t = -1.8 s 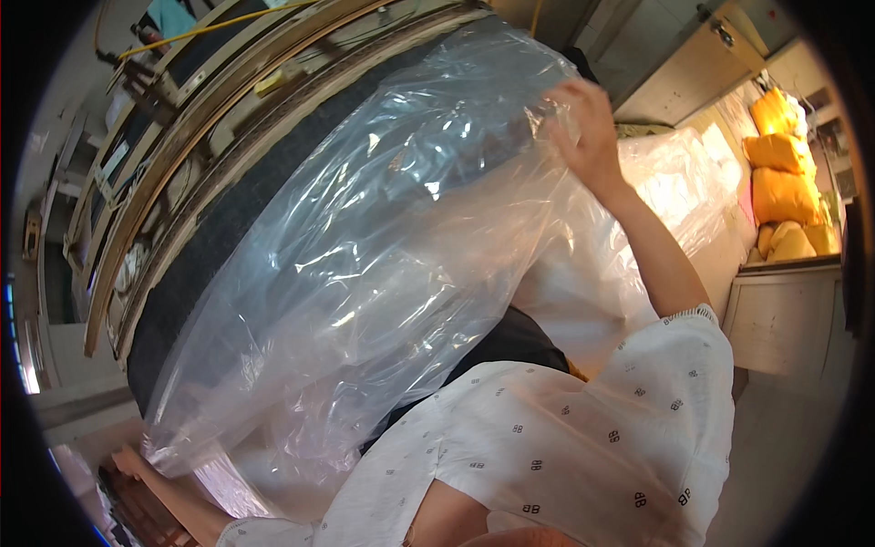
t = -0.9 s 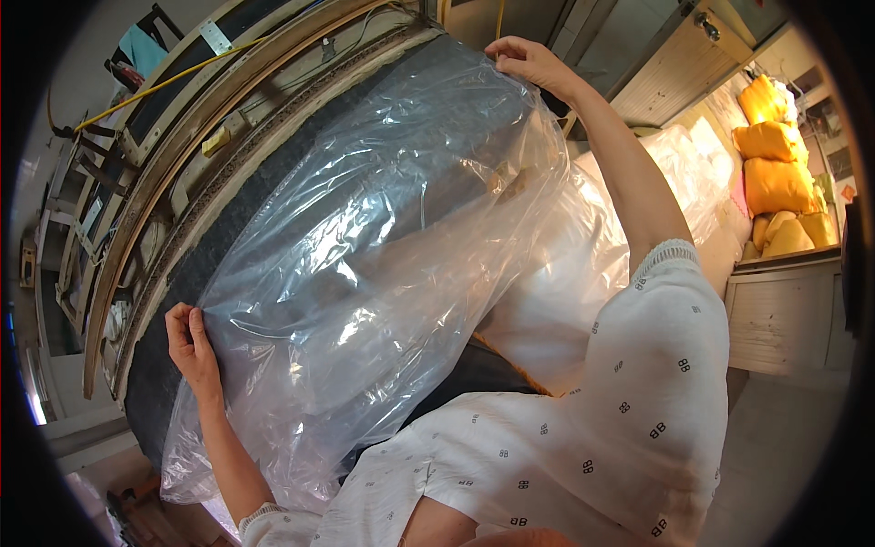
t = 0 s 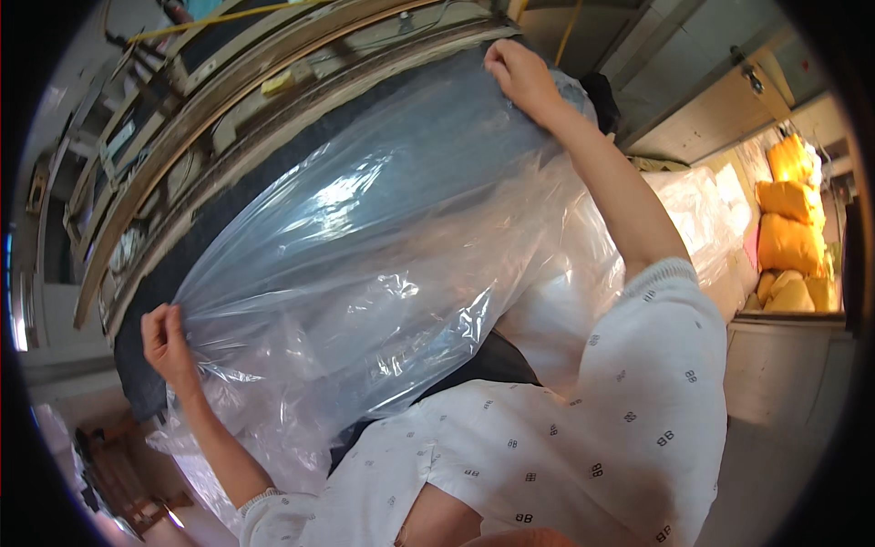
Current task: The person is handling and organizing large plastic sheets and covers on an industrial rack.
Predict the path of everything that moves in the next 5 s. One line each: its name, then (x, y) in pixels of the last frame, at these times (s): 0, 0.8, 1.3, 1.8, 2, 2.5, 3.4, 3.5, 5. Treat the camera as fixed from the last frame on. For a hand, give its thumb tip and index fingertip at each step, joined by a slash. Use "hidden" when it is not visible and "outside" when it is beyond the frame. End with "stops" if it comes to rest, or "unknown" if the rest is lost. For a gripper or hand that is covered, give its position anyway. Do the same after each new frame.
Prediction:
large clear plastic cover: (376, 267) (373, 305) (325, 305) (316, 284) (320, 285) (313, 279) (294, 320) (292, 343) (245, 424)
left hand: (181, 309)/(180, 317) (231, 409)/(223, 403) (137, 404)/(136, 393) (129, 279)/(131, 275) (127, 266)/(129, 264) (127, 279)/(129, 286) (114, 360)/(107, 358) (111, 345)/(99, 337) (324, 401)/(327, 414)
right hand: (493, 64)/(496, 58) (438, 76)/(440, 61) (402, 15)/(396, 22) (389, 47)/(394, 45) (391, 48)/(404, 42) (416, 31)/(437, 29) (400, 153)/(400, 165) (407, 181)/(404, 195) (420, 220)/(394, 229)

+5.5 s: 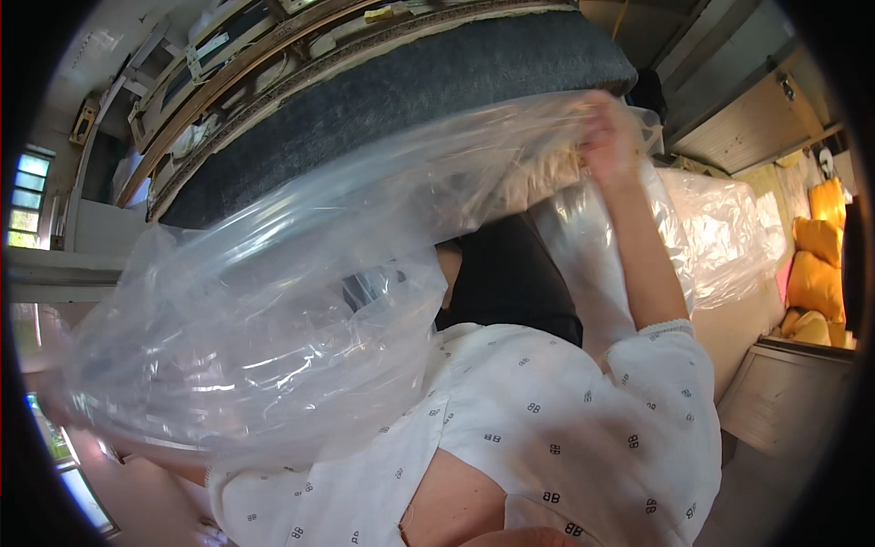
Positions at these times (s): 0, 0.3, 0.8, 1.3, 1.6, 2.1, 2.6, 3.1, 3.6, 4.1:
large clear plastic cover: (314, 294) (415, 184) (432, 211) (370, 225) (357, 260) (337, 211) (345, 203) (409, 191) (436, 169) (410, 191)
left hand: (109, 354)/(108, 345) (247, 161)/(246, 163) (180, 365)/(178, 358) (152, 255)/(148, 262) (148, 244)/(150, 247) (150, 256)/(151, 256) (151, 251)/(150, 251) (168, 221)/(167, 221) (155, 249)/(153, 249) (145, 306)/(144, 308)

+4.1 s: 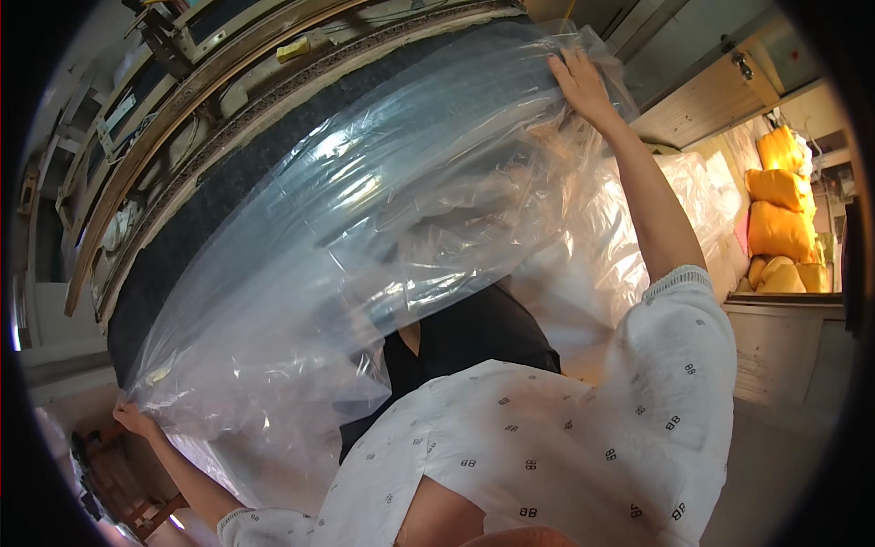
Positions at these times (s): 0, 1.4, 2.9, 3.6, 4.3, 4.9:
large clear plastic cover: (362, 253) (261, 323) (273, 298) (235, 317) (245, 345) (338, 247)
left hand: (120, 398)/(119, 400) (82, 392)/(85, 384) (99, 332)/(100, 327) (98, 393)/(102, 378) (111, 416)/(106, 408) (78, 364)/(67, 360)
right hand: (547, 65)/(562, 44) outside outside (540, 40)/(548, 24) (550, 50)/(554, 35) (499, 110)/(500, 76)

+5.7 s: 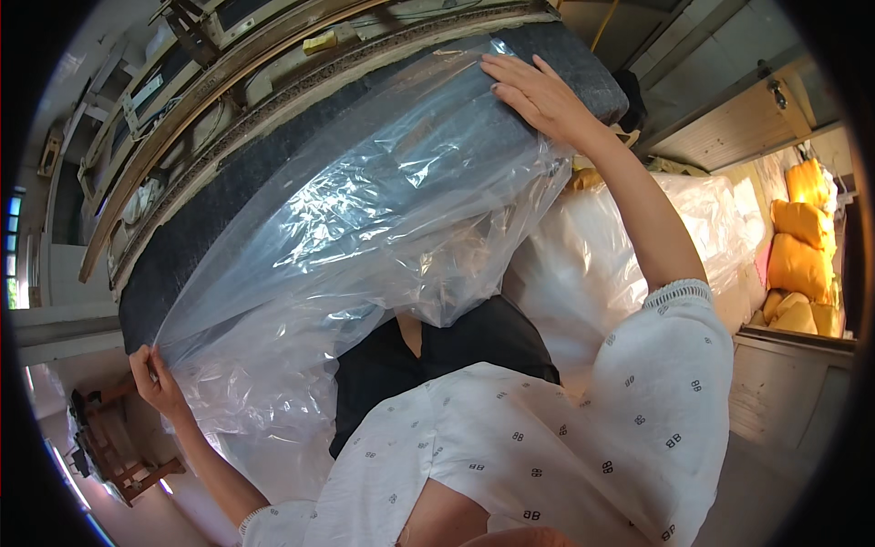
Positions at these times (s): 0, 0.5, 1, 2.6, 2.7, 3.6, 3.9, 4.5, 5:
large clear plastic cover: (355, 246) (357, 265) (297, 266) (313, 245) (320, 248) (373, 241) (382, 226) (230, 506) (230, 506)
clear plastic sheet: hidden hidden hidden hidden hidden (243, 467) (234, 459) (240, 512) (229, 509)
left hand: (153, 352)/(151, 354) (223, 407)/(214, 398) (127, 284)/(129, 283) (147, 281)/(145, 276) (148, 289)/(144, 283) (212, 382)/(219, 386) (212, 413)/(215, 419) (207, 480)/(208, 476) (251, 517)/(254, 519)
right hand: (503, 93)/(492, 64) (480, 41)/(481, 25) (487, 9)/(498, 8) (477, 61)/(510, 39) (481, 64)/(513, 41) (529, 37)/(553, 24) (546, 16)/outside (157, 335)/(151, 309) (179, 441)/(188, 440)

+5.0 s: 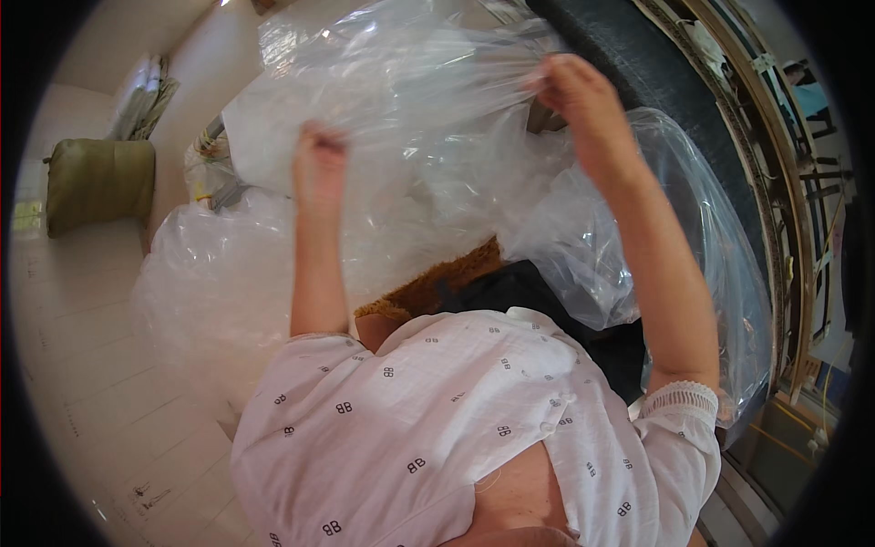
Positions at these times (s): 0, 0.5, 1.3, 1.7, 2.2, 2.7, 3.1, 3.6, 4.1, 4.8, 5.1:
large clear plastic cover: (602, 246) (602, 246) (602, 246) (602, 246) (602, 246) (602, 246) (602, 246) (602, 246) (602, 246) (671, 267) (701, 318)
clear plastic sheet: (403, 116) (429, 153) (608, 161) (756, 467) (600, 512) (664, 490) (641, 478) (663, 538) (616, 528) (660, 489) (647, 484)
left hand: (316, 127)/(316, 133) (168, 185)/(168, 184) (684, 463)/(700, 457) (731, 456)/(779, 448) (750, 504)/(751, 499) (806, 382)/(809, 370) (784, 453)/(785, 444) (750, 455)/(745, 448) (705, 479)/(706, 474) (588, 142)/(582, 131) (659, 201)/(668, 195)
right hand: (553, 68)/(538, 75) (783, 152)/(769, 140) (741, 168)/(703, 132) (725, 495)/(756, 460) outside (689, 541)/(695, 542) outside unknown

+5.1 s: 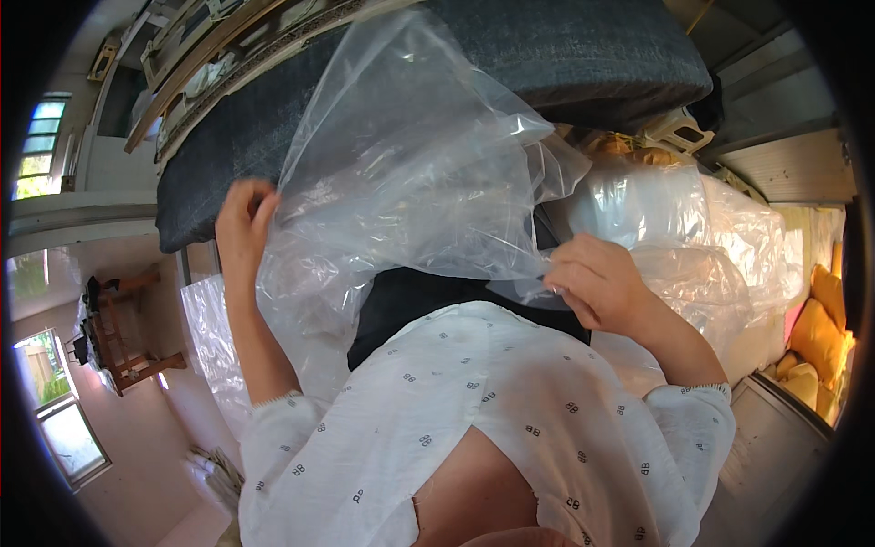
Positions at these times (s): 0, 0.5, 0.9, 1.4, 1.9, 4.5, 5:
large clear plastic cover: (383, 191) (437, 195) (591, 147) (662, 203) (661, 195) (305, 244) (299, 239)
clear plastic sheet: (663, 287) (664, 285) (683, 269) (695, 253) (687, 235) (453, 144) (428, 132)
left hand: (285, 211)/(279, 201) (503, 103)/(505, 87) (603, 48)/(600, 37) (649, 91)/(651, 82) (664, 95)/(665, 92) (149, 194)/(147, 196) (154, 183)/(158, 179)
right hand: (562, 282)/(560, 279) (606, 338)/(601, 332) (644, 291)/(645, 292) (734, 127)/(735, 163) (712, 135)/(716, 172) outside (550, 151)/(566, 144)

